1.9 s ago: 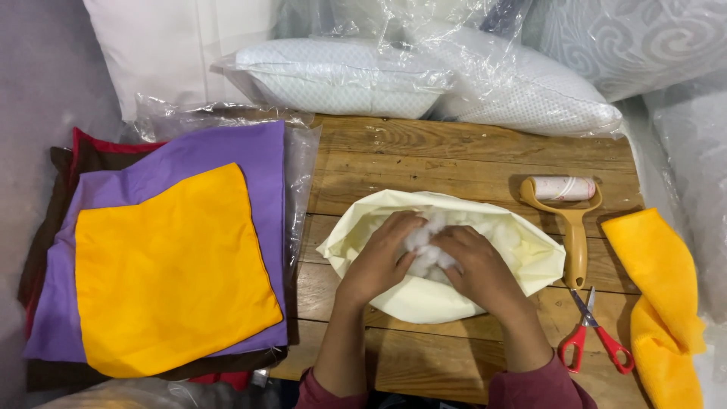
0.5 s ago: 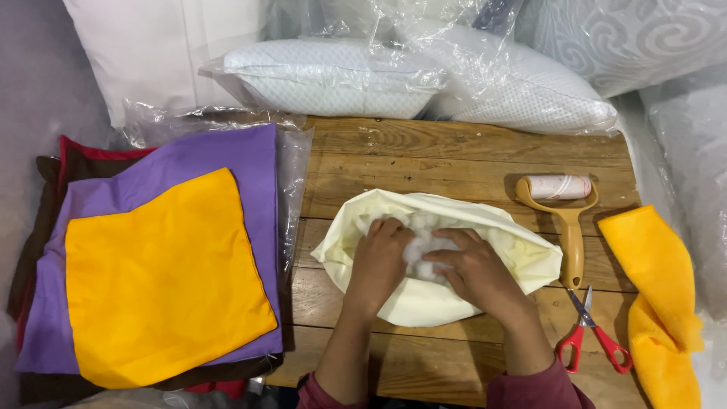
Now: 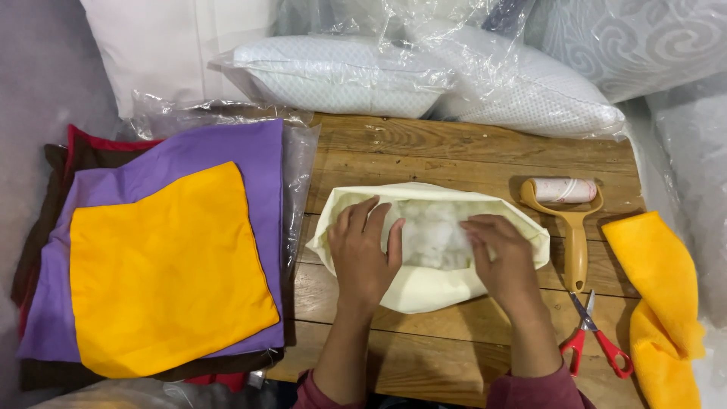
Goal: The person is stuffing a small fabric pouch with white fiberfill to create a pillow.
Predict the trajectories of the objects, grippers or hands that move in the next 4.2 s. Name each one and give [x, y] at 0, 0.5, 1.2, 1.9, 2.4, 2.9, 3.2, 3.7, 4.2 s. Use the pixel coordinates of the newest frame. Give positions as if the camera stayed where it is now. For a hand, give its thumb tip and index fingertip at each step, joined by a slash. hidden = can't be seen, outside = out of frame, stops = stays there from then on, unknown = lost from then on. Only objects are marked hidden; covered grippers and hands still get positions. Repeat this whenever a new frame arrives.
cream fabric pouch: [428, 248] [429, 247] [470, 271] [453, 272] [446, 272] [440, 273] stops
left hand: [403, 227]/[391, 208] [352, 208]/[337, 201] [311, 253]/[314, 263] [343, 294]/[342, 237] [417, 329]/[398, 250] outside outside outside outside
right hand: [473, 239]/[461, 232] [532, 221]/[539, 217] [625, 237]/[619, 254] [577, 251]/[618, 282] [483, 297]/[466, 248] [383, 371]/[362, 334] outside outside outside

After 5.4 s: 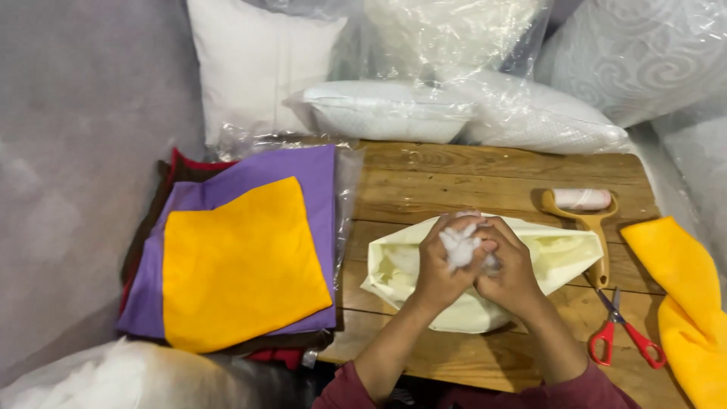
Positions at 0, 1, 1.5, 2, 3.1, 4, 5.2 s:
handful of white fiberfill: [466, 247] [463, 231] [458, 242] [454, 236] [453, 232] [464, 239] [458, 228]
left hand: [494, 246]/[482, 221] [472, 247]/[477, 218] [446, 244]/[448, 236] [437, 238]/[431, 189] [433, 225]/[429, 217] [435, 233]/[441, 227] [420, 218]/[431, 205]
right hand: [463, 256]/[469, 245] [498, 243]/[504, 234] [494, 260]/[488, 257] [511, 254]/[508, 247] [506, 235]/[503, 230] [507, 247]/[505, 243] [507, 242]/[507, 217]

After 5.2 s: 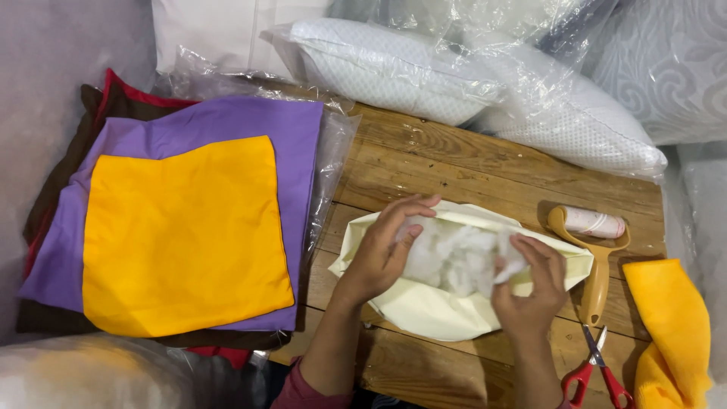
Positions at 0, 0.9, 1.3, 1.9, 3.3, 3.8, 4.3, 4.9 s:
cream fabric pouch: [457, 268] [457, 268] [457, 274] [460, 278] [460, 290] [453, 277] [458, 304] [446, 329]
handful of white fiberfill: [457, 248] [449, 274] [467, 259] [461, 261] hidden hidden hidden hidden
left hand: [416, 232]/[433, 220] [453, 291]/[469, 258] [413, 240]/[411, 234] [421, 268]/[429, 241] [437, 286]/[434, 276] [392, 287]/[399, 255] [432, 318]/[440, 306] [434, 323]/[441, 299]
right hand: [507, 268]/[515, 241] [452, 293]/[444, 269] [513, 257]/[505, 249] [495, 275]/[490, 255] [479, 273]/[474, 265] [481, 287]/[482, 254] [490, 308]/[474, 299] [466, 318]/[461, 293]

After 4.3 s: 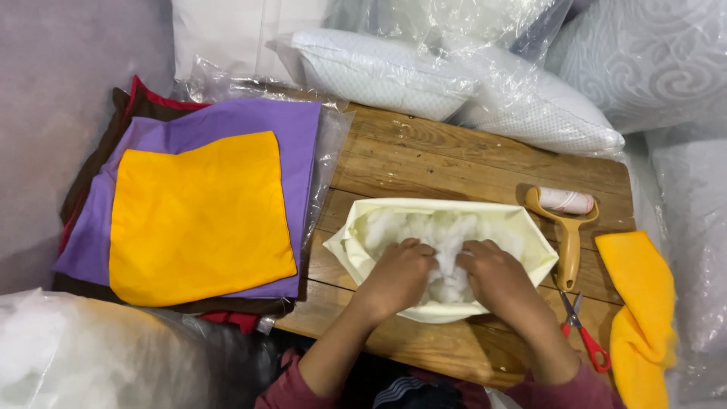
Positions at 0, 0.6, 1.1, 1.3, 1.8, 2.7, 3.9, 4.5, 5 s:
handful of white fiberfill: hidden hidden hidden hidden hidden outside [551, 278] [534, 266] [499, 264]
left hand: [422, 279]/[430, 268] [424, 281]/[430, 260] outside outside outside outside [275, 379]/[260, 364] [388, 395]/[412, 376] [496, 330]/[523, 223]
right hand: [475, 271]/[461, 265] [452, 274]/[447, 252] [316, 353]/[304, 342] outside outside outside [571, 254]/[555, 269] [546, 266]/[552, 261] [493, 264]/[494, 235]

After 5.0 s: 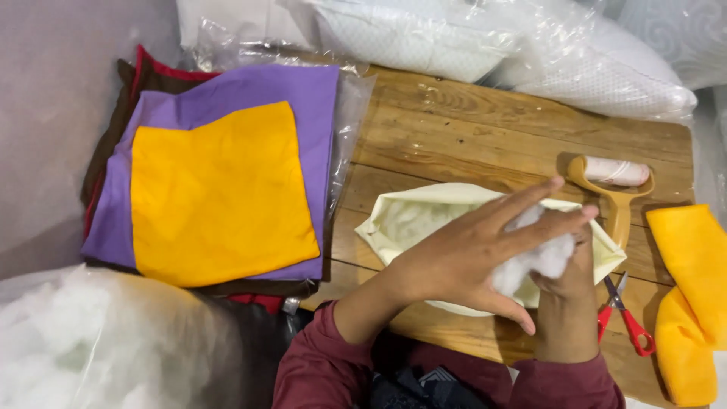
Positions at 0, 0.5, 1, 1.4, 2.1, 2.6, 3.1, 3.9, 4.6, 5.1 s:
handful of white fiberfill: [534, 250] [488, 224] [480, 213] [453, 187] [423, 211] [470, 210] [397, 223] [464, 188] [473, 198] [461, 194]
left hand: [530, 327]/[573, 215] [481, 235]/[493, 218] [449, 219]/[466, 203] [433, 202]/[450, 175] [409, 208]/[418, 195] [487, 202]/[475, 210] [420, 209]/[415, 213] [477, 165]/[468, 167] [466, 177]/[438, 183] [474, 208]/[472, 171]
right hand: [526, 250]/[529, 218] [514, 257]/[521, 221] [518, 233]/[530, 227] [484, 221]/[483, 214] [504, 204]/[499, 197] [486, 221]/[485, 201] [542, 214]/[549, 210] [490, 224]/[517, 193] [523, 213]/[520, 224] [501, 217]/[487, 197]

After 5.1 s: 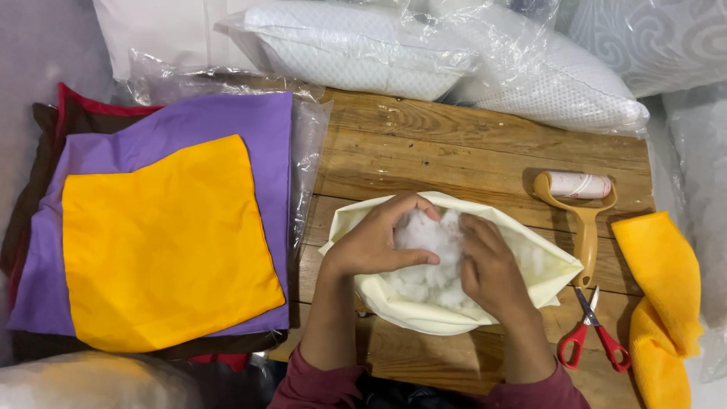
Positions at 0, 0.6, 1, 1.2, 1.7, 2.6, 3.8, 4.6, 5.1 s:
handful of white fiberfill: [427, 235] [429, 239] [373, 259] [415, 235] [433, 234] [426, 241] [441, 252] [421, 241] [429, 238]
left hand: [440, 256]/[436, 214] [429, 244]/[436, 237] [366, 264]/[367, 249] [420, 242]/[425, 229] [431, 242]/[451, 227] [413, 243]/[444, 225] [435, 253]/[440, 248] [417, 247]/[426, 231] [437, 254]/[458, 223]
right hand: [471, 254]/[455, 234] [473, 251]/[467, 257] [504, 230]/[496, 235] [430, 253]/[433, 249] [442, 257]/[462, 231] [459, 266]/[447, 255] [470, 250]/[463, 258] [460, 239]/[447, 238] [444, 248]/[444, 239]

